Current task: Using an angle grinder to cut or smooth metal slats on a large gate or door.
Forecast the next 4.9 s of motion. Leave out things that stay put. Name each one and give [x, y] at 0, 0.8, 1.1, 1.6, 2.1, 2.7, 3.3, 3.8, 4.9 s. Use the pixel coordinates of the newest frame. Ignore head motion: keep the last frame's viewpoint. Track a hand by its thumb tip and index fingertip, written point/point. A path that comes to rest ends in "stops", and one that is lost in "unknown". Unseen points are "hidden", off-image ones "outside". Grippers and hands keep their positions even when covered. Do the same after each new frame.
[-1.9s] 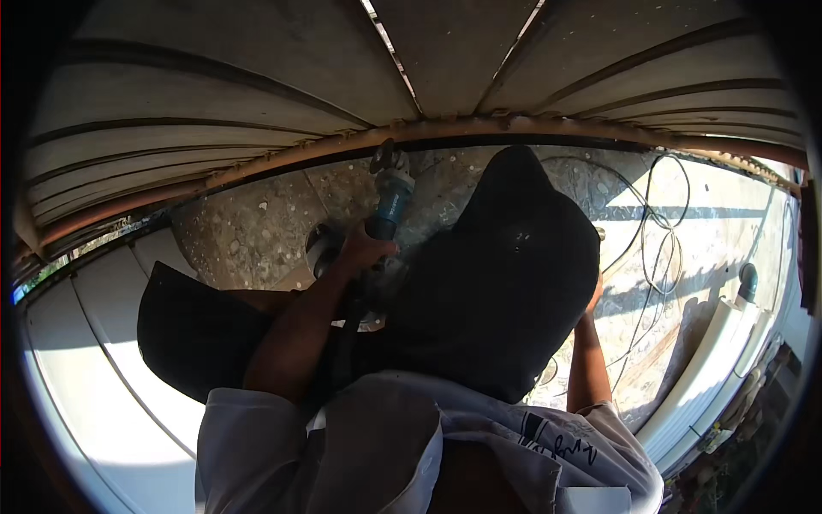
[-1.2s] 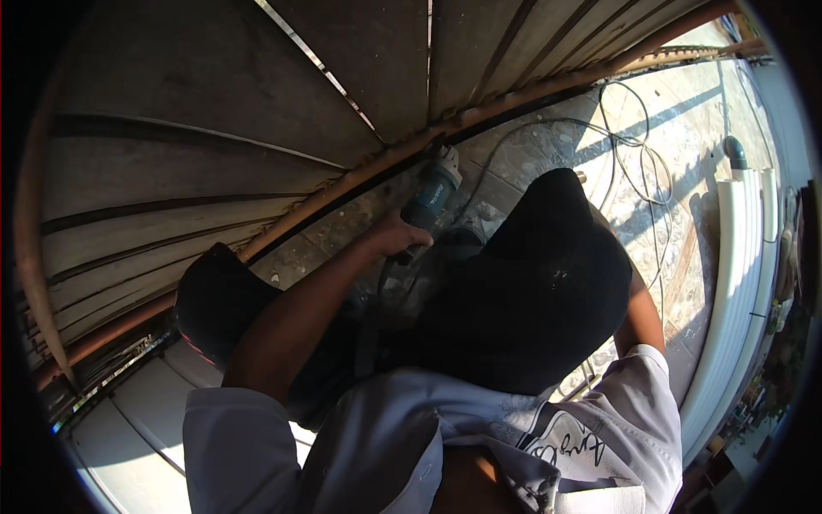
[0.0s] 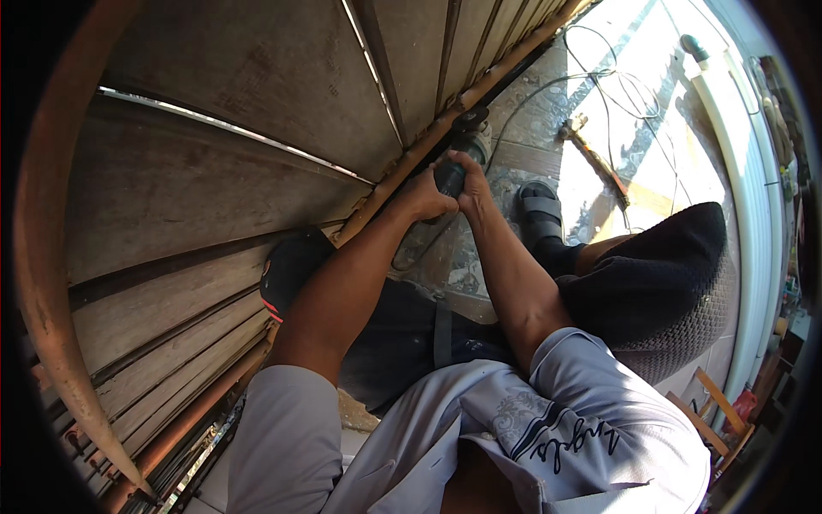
teal angle grinder: [461, 159] [460, 164] [457, 167] [441, 171] [415, 176] [415, 172] [414, 172] [420, 172] [414, 174]
left hand: [458, 208]/[442, 171] [424, 196]/[414, 195] [422, 205]/[414, 208] [425, 229]/[405, 195] [415, 224]/[394, 189] [410, 216]/[390, 186] [411, 217]/[390, 184] [415, 217]/[395, 184] [409, 223]/[394, 191]
right hand: [456, 150]/[451, 151] [456, 145]/[458, 151] [450, 150]/[453, 157] [420, 172]/[427, 173] [394, 182]/[410, 182] stops

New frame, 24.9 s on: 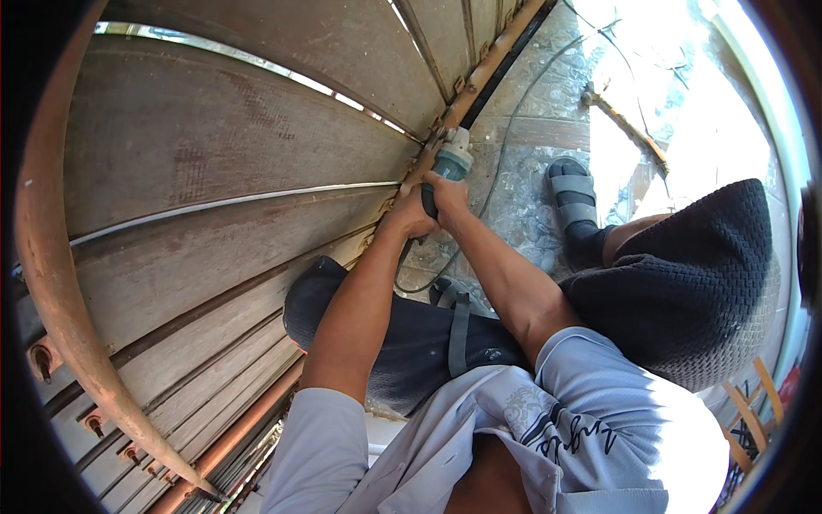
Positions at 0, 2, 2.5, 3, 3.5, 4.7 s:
teal angle grinder: [448, 167] [541, 134] [516, 132] [471, 173] [442, 242] [444, 273]
hammer with orange grip: [627, 127] [627, 127] [627, 127] [603, 118] [527, 124] [484, 156]
left hand: [434, 228]/[428, 204] [520, 119]/[526, 154] [532, 155]/[528, 161] [490, 203]/[472, 189] [471, 264]/[452, 260] [469, 283]/[467, 290]
right hand: [424, 175]/[435, 179] [526, 109]/[523, 110] [611, 76]/[633, 82] [641, 172]/[646, 158] [576, 153]/[573, 137] [491, 162]/[477, 146]

